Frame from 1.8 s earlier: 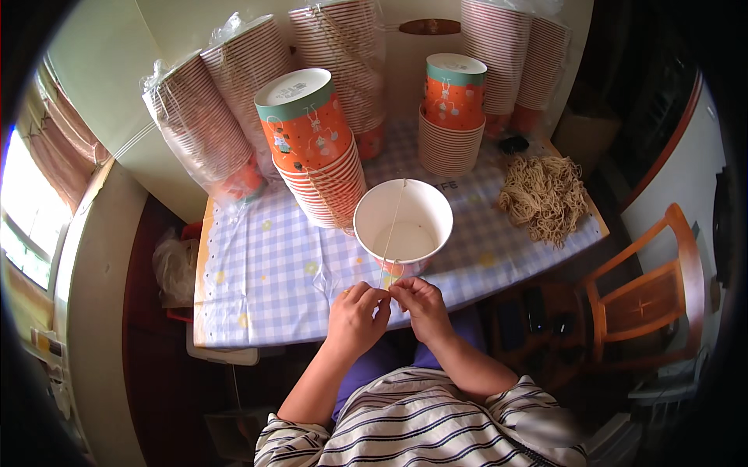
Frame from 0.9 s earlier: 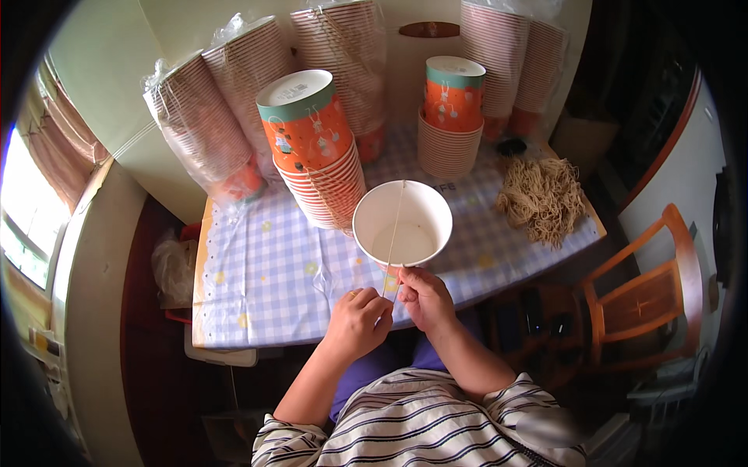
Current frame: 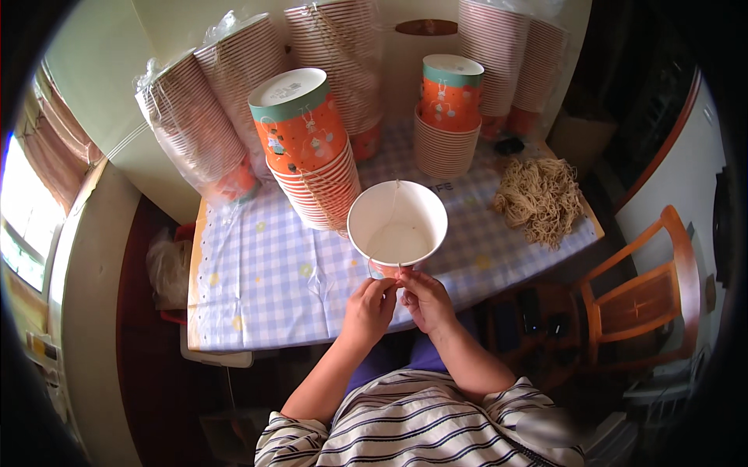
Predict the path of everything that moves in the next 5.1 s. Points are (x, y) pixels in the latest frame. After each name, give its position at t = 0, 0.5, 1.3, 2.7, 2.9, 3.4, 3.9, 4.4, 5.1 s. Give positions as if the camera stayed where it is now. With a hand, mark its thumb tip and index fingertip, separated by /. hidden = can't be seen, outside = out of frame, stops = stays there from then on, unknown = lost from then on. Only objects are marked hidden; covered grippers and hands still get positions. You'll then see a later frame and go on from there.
orange paper bucket with white interior: (397, 228) (398, 226) (398, 229) (395, 225) (395, 225) (383, 224) (386, 225) (391, 217) (387, 215)
piece of twine: (376, 276) (377, 278) (378, 280) (396, 270) (394, 269) (444, 195) (425, 249) (405, 257) hidden
left hand: (393, 289)/(392, 279) (391, 294)/(391, 286) (390, 296)/(391, 291) (375, 296)/(377, 279) (347, 268)/(354, 248) (368, 264)/(375, 256) (372, 264)/(378, 257) (394, 260)/(394, 247) (397, 257)/(395, 252)
right hand: (406, 275)/(400, 271) (397, 280)/(393, 277) (398, 280)/(392, 278) (415, 278)/(417, 280) (416, 237)/(407, 226) (462, 214)/(457, 213) (440, 250)/(436, 240) (404, 265)/(399, 267) (394, 262)/(390, 267)

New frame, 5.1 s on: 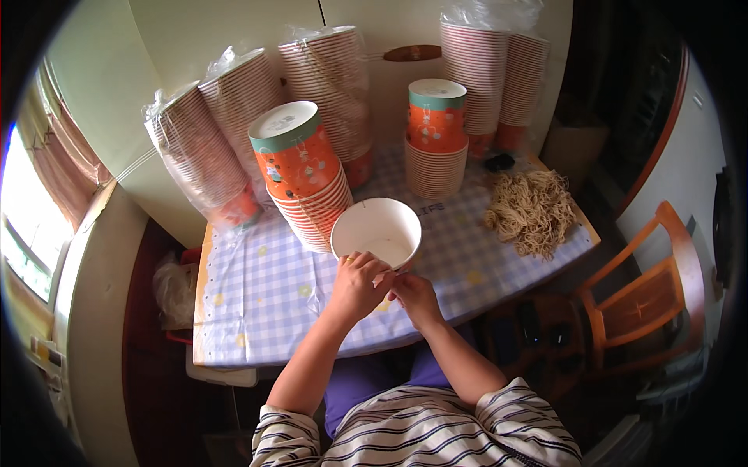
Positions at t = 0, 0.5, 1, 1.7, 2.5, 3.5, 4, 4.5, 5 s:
orange paper bucket with white interior: (376, 236) (375, 237) (374, 238) (373, 236) (376, 240) (381, 241) (381, 242) (379, 242) (389, 276)
left hand: (389, 276)/(387, 272) (391, 277)/(395, 262) (399, 278)/(404, 265) (399, 280)/(406, 263) (392, 281)/(399, 264) (387, 283)/(398, 263) (391, 284)/(399, 267) (388, 284)/(396, 269) (339, 275)/(346, 272)
right hand: (388, 281)/(385, 287) (397, 273)/(394, 278) (402, 275)/(399, 277) (400, 275)/(399, 274) (398, 286)/(396, 285) (400, 284)/(397, 285) (400, 284)/(398, 284) (400, 288)/(401, 286) (445, 251)/(443, 240)

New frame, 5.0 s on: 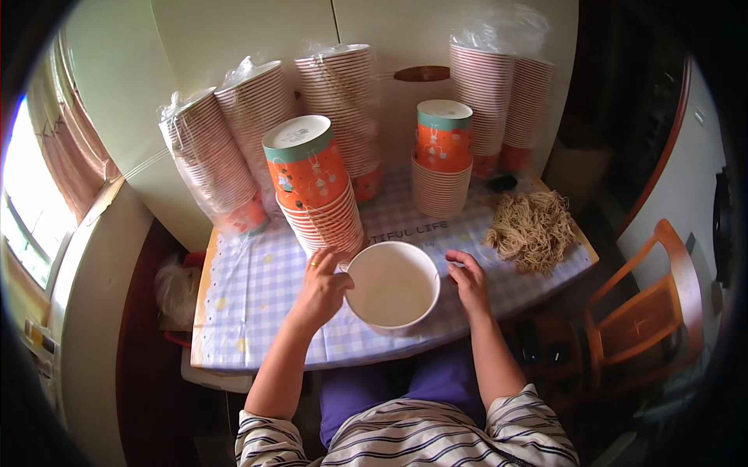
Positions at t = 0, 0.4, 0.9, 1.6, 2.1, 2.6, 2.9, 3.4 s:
orange paper bucket with white interior: (393, 287) (382, 290) (389, 269) (390, 266) (390, 266) (390, 265) (394, 267) (380, 260)
left hand: (344, 285)/(351, 282) (417, 325)/(411, 304) (398, 316)/(406, 303) (417, 305)/(415, 300) (418, 300)/(410, 302) (419, 300)/(410, 301) (411, 306)/(406, 297) (379, 286)/(377, 280)
right hand: (447, 266)/(446, 256) (433, 289)/(426, 288) (407, 311)/(411, 307) (414, 307)/(416, 304) (414, 305)/(417, 303) (416, 305)/(419, 303) (418, 308)/(421, 306) (414, 317)/(420, 316)

